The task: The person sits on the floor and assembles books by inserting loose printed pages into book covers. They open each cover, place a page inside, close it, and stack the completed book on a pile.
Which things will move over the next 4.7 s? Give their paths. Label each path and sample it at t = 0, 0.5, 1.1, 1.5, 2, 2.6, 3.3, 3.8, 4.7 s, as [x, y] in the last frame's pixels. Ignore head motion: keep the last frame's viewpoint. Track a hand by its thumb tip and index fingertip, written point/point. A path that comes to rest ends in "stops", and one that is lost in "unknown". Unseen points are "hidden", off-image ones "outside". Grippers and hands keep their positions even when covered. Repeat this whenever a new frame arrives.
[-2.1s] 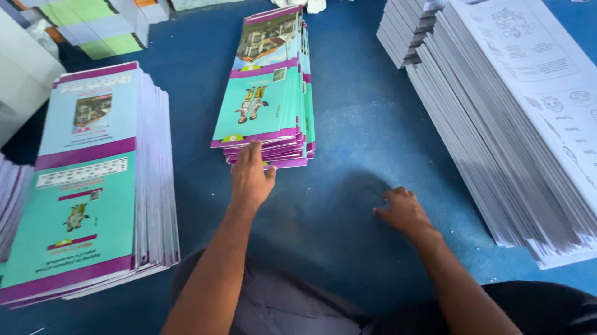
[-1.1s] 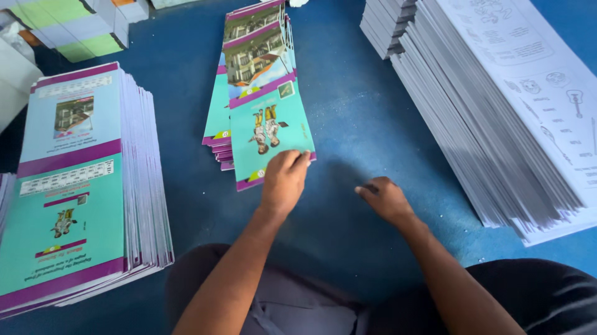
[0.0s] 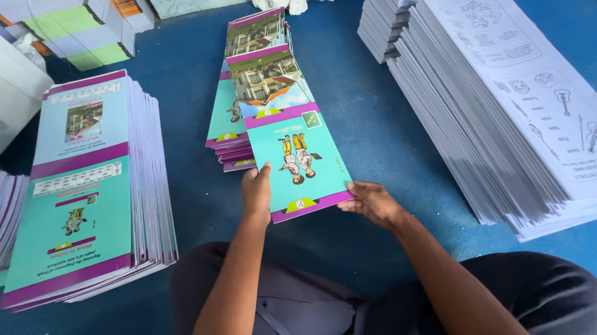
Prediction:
teal and purple book cover: [284, 119] [299, 129] [317, 130] [325, 141] [335, 144] [337, 145] [336, 147] [339, 142] [343, 142]
left hand: [268, 165]/[273, 166] [289, 161]/[293, 160] [324, 173]/[324, 154] [324, 174]/[325, 157] [303, 175]/[307, 164] [292, 177]/[295, 177] [281, 181]/[279, 182] [291, 174]/[280, 167] [300, 180]/[286, 176]
right hand: [350, 182]/[339, 188] [340, 191]/[344, 183] [328, 190]/[331, 173] [353, 179]/[344, 167] [408, 164]/[408, 153] [402, 189]/[419, 166] [349, 209]/[354, 187] [393, 154]/[402, 133] [526, 125]/[530, 112]

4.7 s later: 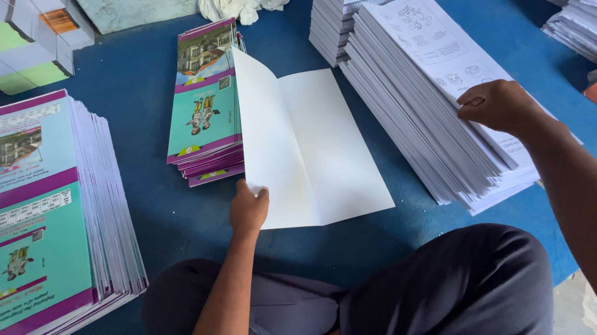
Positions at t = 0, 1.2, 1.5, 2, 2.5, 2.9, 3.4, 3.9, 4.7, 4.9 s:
teal and purple book cover: [302, 147] [301, 149] [301, 149] [302, 147] [302, 151] [294, 155] [282, 158] [280, 156] [282, 155] [295, 158]
white printed pages: [454, 67] [440, 76] [440, 76] [437, 72] [420, 74] [360, 111] [326, 138] [325, 142] stops
left hand: [264, 190]/[250, 187] [267, 189]/[255, 185] [267, 189]/[255, 185] [264, 188]/[257, 182] [261, 188]/[252, 167] [260, 191]/[252, 178] [259, 197]/[250, 188] [261, 195]/[252, 186] [274, 191]/[270, 182] [265, 177]/[298, 185]
right hand: [462, 116]/[464, 104] [463, 122]/[502, 130] [465, 123]/[500, 132] [489, 114]/[501, 122] [456, 110]/[460, 104] [395, 140]/[393, 135] [355, 163]/[353, 157] [355, 168]/[357, 163] stops

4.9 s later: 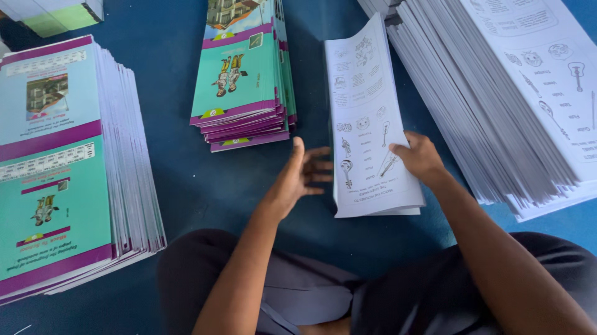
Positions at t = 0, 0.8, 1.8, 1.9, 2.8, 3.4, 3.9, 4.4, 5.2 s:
teal and purple book cover: [330, 126] [363, 120] [361, 114] [361, 114] [365, 103] [355, 98] [349, 54] [353, 58] [368, 85]
left hand: [297, 142]/[329, 154] [330, 212]/[340, 201] [334, 181]/[335, 175] [334, 181]/[335, 176] [361, 201]/[361, 184] [332, 164]/[338, 166] [293, 74]/[305, 73] [302, 67]/[305, 53] [329, 111]/[332, 101]
right hand: [392, 147]/[394, 143] [408, 138]/[406, 164] [389, 154]/[398, 157] [390, 150]/[392, 155] [385, 138]/[393, 126] [385, 134]/[379, 121] [402, 122]/[392, 100] [395, 118]/[402, 97] [394, 108]/[406, 74]

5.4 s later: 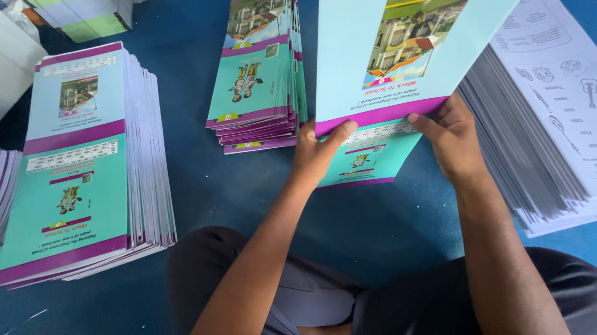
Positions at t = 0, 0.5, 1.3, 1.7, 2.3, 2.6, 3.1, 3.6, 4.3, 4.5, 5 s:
teal and purple book cover: [382, 100] [382, 101] [382, 100] [385, 101] [348, 60] [294, 30] [186, 38] [77, 89] [78, 138] [70, 139] [79, 140]
left hand: [352, 127]/[352, 118] [355, 123]/[353, 114] [338, 172]/[336, 162] [335, 176]/[334, 167] [319, 157]/[317, 149] [287, 143]/[282, 135] [193, 141]/[189, 123] [101, 178]/[95, 158] [88, 216]/[86, 199] [85, 219]/[82, 204] [86, 215]/[59, 211]
right hand: [411, 119]/[418, 91] [413, 116]/[417, 92] [394, 161]/[391, 151] [391, 178]/[392, 173] [386, 167]/[381, 155] [359, 163]/[354, 153] [275, 161]/[264, 150] [185, 178]/[181, 174] [162, 217]/[168, 204] [159, 217]/[163, 196] [158, 221]/[160, 194]

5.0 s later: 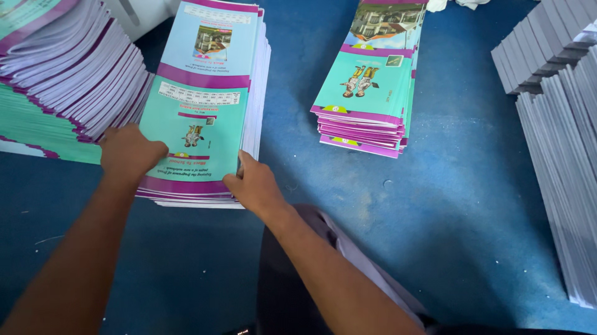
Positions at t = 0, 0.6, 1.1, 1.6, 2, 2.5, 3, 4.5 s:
teal and purple book cover: [372, 56] [372, 56] [372, 56] [372, 56] [372, 56] [372, 56] [380, 54] [416, 96]
left hand: [162, 149]/[141, 138] [166, 154]/[146, 133] [194, 122]/[183, 91] [310, 122]/[316, 118] [336, 145]/[337, 144] [332, 147]/[331, 125] [344, 141]/[344, 108] [407, 193]/[417, 182]
right hand: [227, 177]/[234, 154] [230, 178]/[246, 150] [269, 141]/[281, 124] [387, 163]/[385, 153] [430, 207]/[434, 193] [417, 224]/[426, 208] [417, 232]/[428, 216] [425, 186]/[410, 183]

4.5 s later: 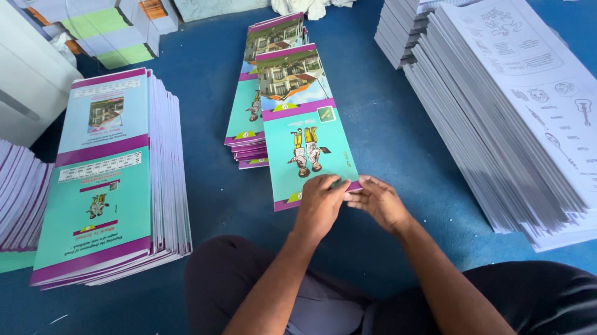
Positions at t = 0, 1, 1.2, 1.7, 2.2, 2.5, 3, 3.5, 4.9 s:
teal and purple book cover: [299, 114] [304, 119] [313, 126] [327, 131] [343, 142] [341, 143] [342, 147] [341, 147] [350, 144]
left hand: [345, 193]/[350, 180] [289, 163]/[291, 159] [311, 166]/[309, 158] [334, 174]/[333, 160] [305, 179]/[311, 168] [290, 181]/[290, 181] [286, 185]/[278, 179] [287, 188]/[278, 184] [290, 179]/[277, 163]
right hand: [363, 179]/[352, 181] [356, 196]/[355, 190] [352, 197]/[353, 190] [340, 186]/[352, 168] [397, 171]/[394, 168] [419, 176]/[421, 171] [399, 196]/[406, 168] [348, 210]/[353, 196] [542, 144]/[553, 137]

